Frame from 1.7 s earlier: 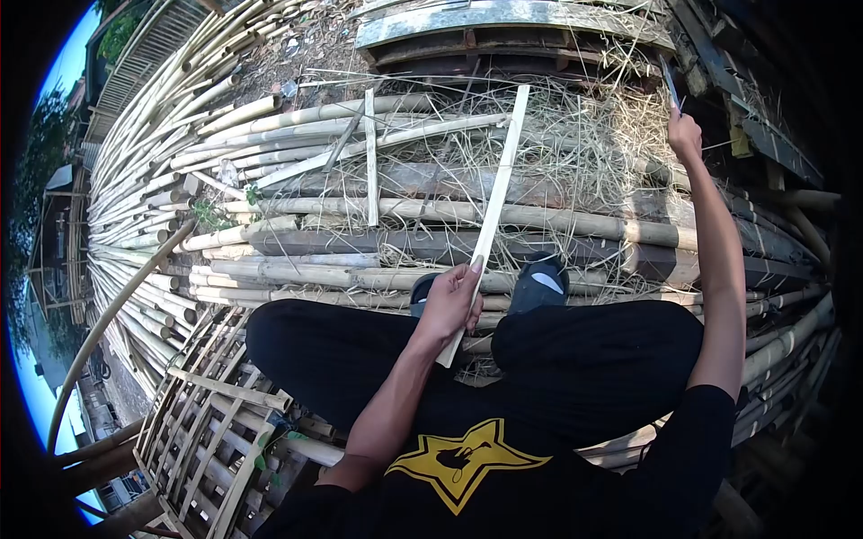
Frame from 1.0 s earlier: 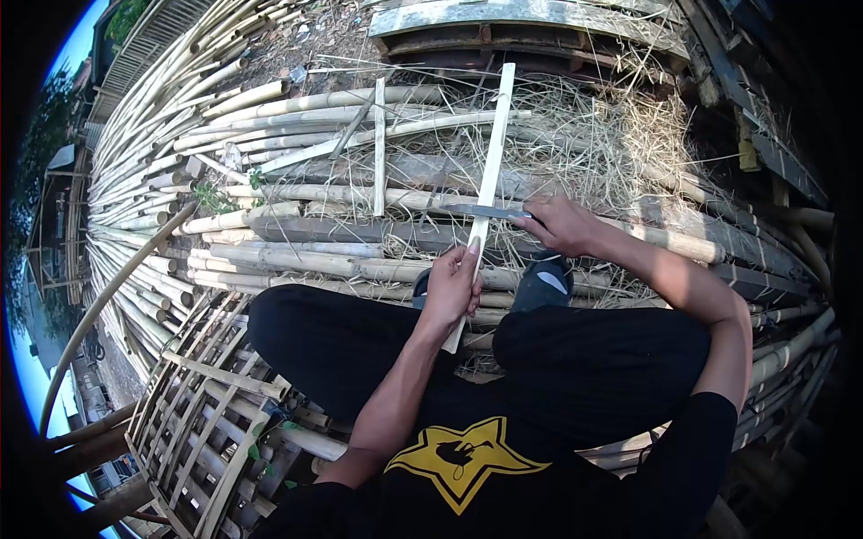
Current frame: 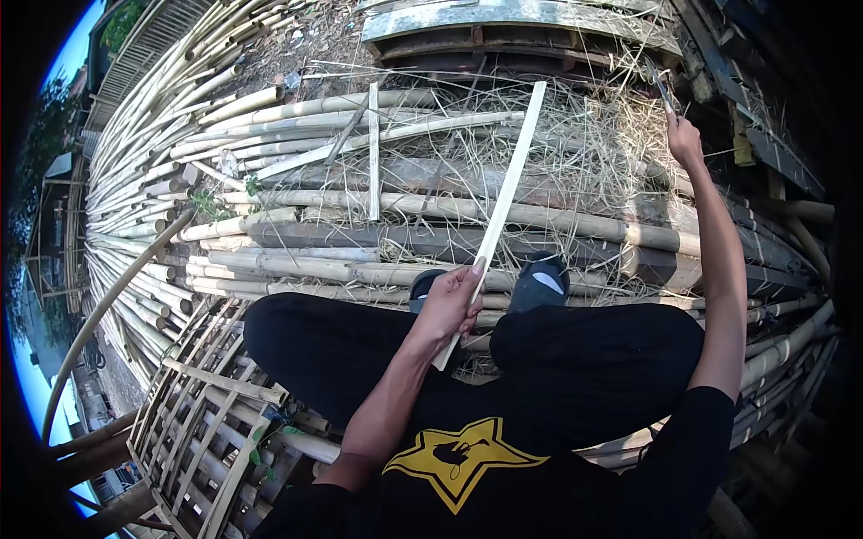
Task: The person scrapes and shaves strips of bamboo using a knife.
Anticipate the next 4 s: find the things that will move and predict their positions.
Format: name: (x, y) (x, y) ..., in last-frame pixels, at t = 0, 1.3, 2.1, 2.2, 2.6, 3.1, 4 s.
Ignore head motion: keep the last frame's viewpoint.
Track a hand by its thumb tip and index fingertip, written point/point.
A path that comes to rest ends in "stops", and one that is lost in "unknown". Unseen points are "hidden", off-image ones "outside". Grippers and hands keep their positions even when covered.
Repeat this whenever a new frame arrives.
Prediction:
long flat bamboo strip: (496, 224) (483, 209) (492, 224) (500, 228) (499, 214) (475, 211) (485, 214)
knife with black handle: (667, 100) (595, 102) (557, 124) (573, 114) (632, 102) (479, 222) (574, 103)
left hand: (483, 264)/(481, 293) (473, 250)/(475, 278) (480, 258)/(478, 286) (487, 258)/(484, 287) (482, 259)/(480, 282) (458, 245)/(454, 256) (463, 254)/(456, 263)
right hand: (665, 107)/(672, 125) (603, 119)/(610, 139) (569, 129)/(589, 146) (586, 119)/(606, 136) (641, 121)/(650, 131) (498, 230)/(520, 238) (588, 119)/(599, 140)

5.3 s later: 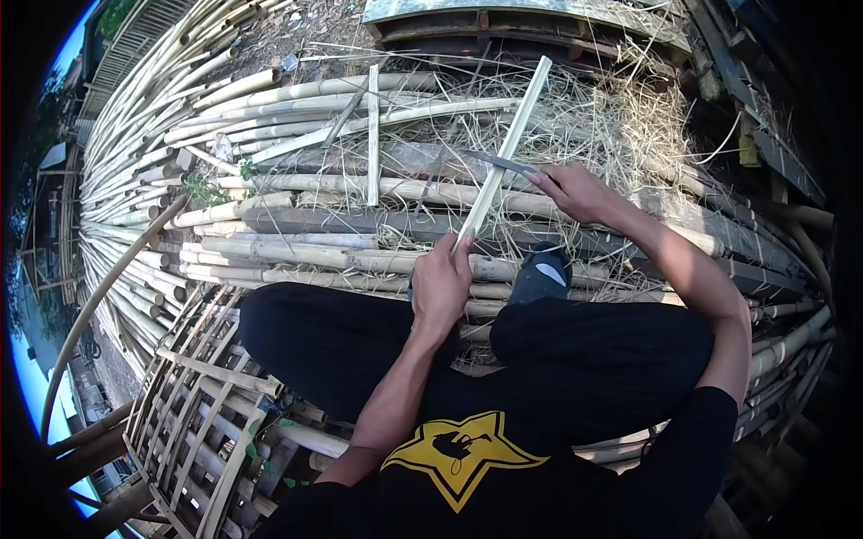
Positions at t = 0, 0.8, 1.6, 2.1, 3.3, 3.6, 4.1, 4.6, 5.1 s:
long flat bamboo strip: (485, 198) (473, 177) (482, 192) (482, 198) (489, 193) (488, 198) (499, 198) (499, 207) (518, 195)
knife with black handle: (514, 167) (583, 99) (481, 227) (491, 221) (494, 195) (502, 193) (643, 73) (515, 145) (567, 112)
left hand: (465, 241)/(460, 244) (480, 242)/(477, 236) (473, 245)/(468, 250) (475, 243)/(473, 251) (485, 245)/(492, 267) (482, 251)/(479, 271) (491, 258)/(494, 283) (489, 261)/(491, 286) (500, 257)/(508, 281)
right hand: (533, 177)/(555, 191) (590, 116)/(601, 148) (502, 234)/(521, 237) (506, 225)/(532, 225) (511, 203)/(535, 212) (515, 195)/(537, 201) (644, 85)/(650, 113) (536, 157)/(557, 173) (554, 111)/(565, 144)

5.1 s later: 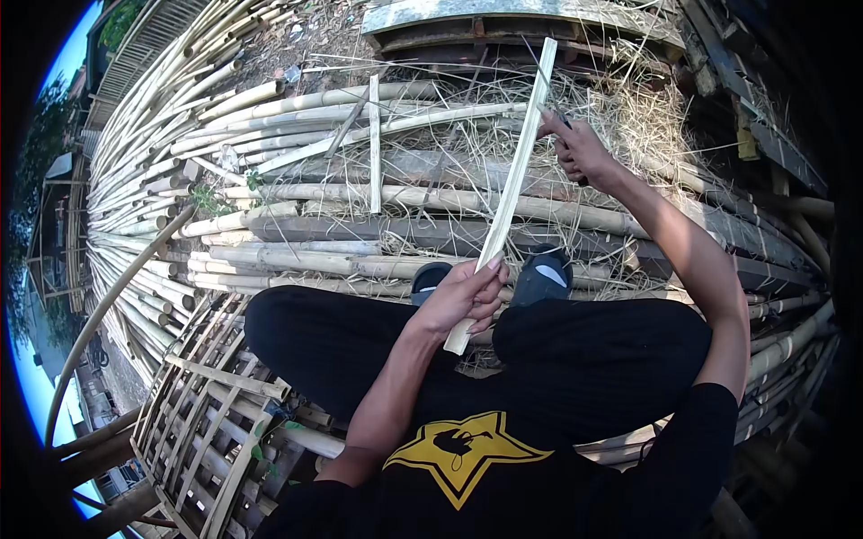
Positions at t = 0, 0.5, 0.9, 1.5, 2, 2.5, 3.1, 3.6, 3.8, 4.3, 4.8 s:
long flat bamboo strip: (510, 197) (498, 200) (470, 201) (490, 202) (479, 207) (479, 212) (492, 240) (479, 209) (488, 211) (483, 217) (476, 219)
knife with black handle: (557, 113) (525, 136) (493, 197) (603, 86) (504, 189) (509, 179) (590, 116) (616, 86) (530, 127) (532, 130) (670, 66)
left hand: (494, 258)/(503, 281) (509, 252)/(499, 258) (478, 235)/(467, 242) (492, 244)/(477, 264) (481, 237)/(476, 257) (482, 236)/(474, 256) (499, 245)/(489, 270) (480, 239)/(481, 272) (486, 240)/(483, 263) (483, 242)/(482, 272) (473, 254)/(470, 285)
right hand: (544, 113)/(557, 145) (507, 143)/(527, 171) (515, 206)/(534, 210) (612, 102)/(623, 130) (523, 192)/(547, 206) (529, 185)/(553, 190) (599, 121)/(626, 138) (623, 102)/(631, 125) (549, 133)/(568, 149) (549, 139)/(574, 152) (674, 74)/(682, 99)

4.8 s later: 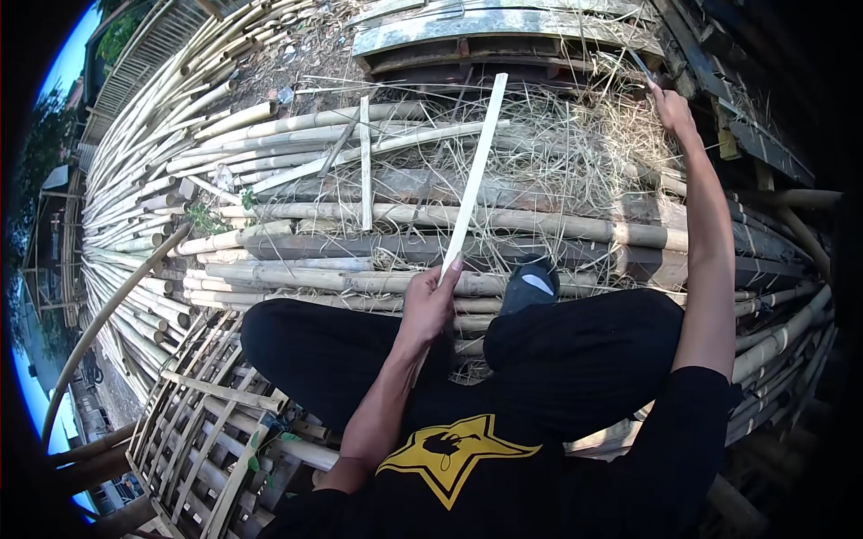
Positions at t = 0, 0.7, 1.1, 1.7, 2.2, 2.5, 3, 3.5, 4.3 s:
knife with black handle: (646, 74) (471, 198) (474, 206) (565, 112) (470, 212) (480, 208) (626, 95) (525, 110) (488, 189)
left hand: (459, 262)/(457, 292) (460, 244)/(459, 268) (460, 243)/(455, 261) (467, 248)/(464, 271) (458, 246)/(458, 268) (454, 247)/(449, 261) (456, 257)/(452, 280) (463, 250)/(463, 276) (457, 246)/(457, 267)
right hand: (649, 81)/(659, 105) (489, 205)/(508, 209) (492, 210)/(513, 216) (576, 119)/(593, 141) (487, 217)/(513, 225) (494, 213)/(515, 213) (633, 106)/(648, 121) (538, 122)/(557, 139) (502, 192)/(531, 196)

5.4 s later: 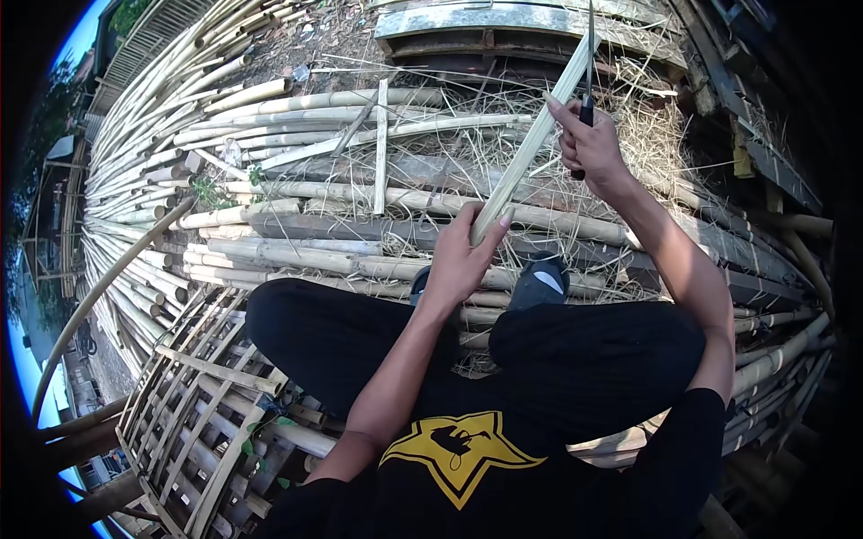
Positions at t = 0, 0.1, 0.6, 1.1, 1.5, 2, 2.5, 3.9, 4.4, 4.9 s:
long flat bamboo strip: (504, 191) (499, 185) (487, 196) (486, 210) (497, 216) (499, 210) (499, 215) (499, 205) (497, 203) (508, 187)
knife with black handle: (589, 88) (582, 89) (511, 169) (512, 179) (581, 118) (540, 139) (567, 125) (637, 81) (556, 103) (576, 93)
left hand: (507, 220)/(493, 221) (513, 191)/(500, 196) (502, 182)/(509, 198) (505, 191)/(503, 205) (512, 199)/(511, 214) (512, 199)/(513, 215) (516, 198)/(516, 213) (513, 194)/(514, 214) (512, 193)/(514, 210) (519, 185)/(518, 204)
right hand: (552, 103)/(563, 124) (546, 103)/(563, 124) (531, 175)/(547, 181) (536, 184)/(550, 189) (590, 128)/(607, 147) (558, 146)/(577, 163) (578, 129)/(604, 151) (643, 94)/(650, 101) (577, 117)/(592, 131) (592, 105)/(607, 126)

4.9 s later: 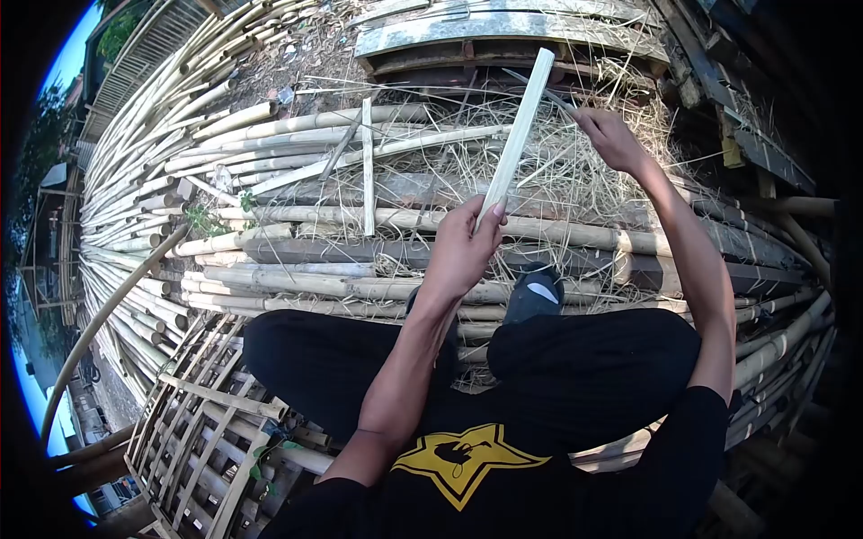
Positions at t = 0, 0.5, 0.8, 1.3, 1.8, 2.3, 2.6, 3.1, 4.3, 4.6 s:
long flat bamboo strip: (491, 206) (487, 206) (486, 211) (479, 204) (483, 203) (477, 205) (470, 206) (478, 206) (464, 108) (461, 111)
knife with black handle: (557, 101) (524, 117) (566, 81) (507, 151) (620, 80) (491, 173) (571, 100) (535, 95) (470, 208) (468, 220)
left hand: (502, 204)/(502, 222) (499, 205)/(502, 225) (496, 205)/(498, 226) (491, 198)/(493, 217) (492, 203)/(494, 223) (489, 200)/(492, 219) (480, 203)/(481, 222) (491, 187)/(497, 206) (489, 225)/(476, 223) (483, 236)/(472, 231)
right hand: (573, 113)/(590, 132) (550, 127)/(566, 142) (586, 94)/(595, 108) (532, 161)/(542, 168) (625, 87)/(636, 113) (513, 183)/(528, 187) (588, 113)/(602, 135) (515, 115)/(526, 140) (496, 209)/(516, 214) (492, 223)/(508, 223)

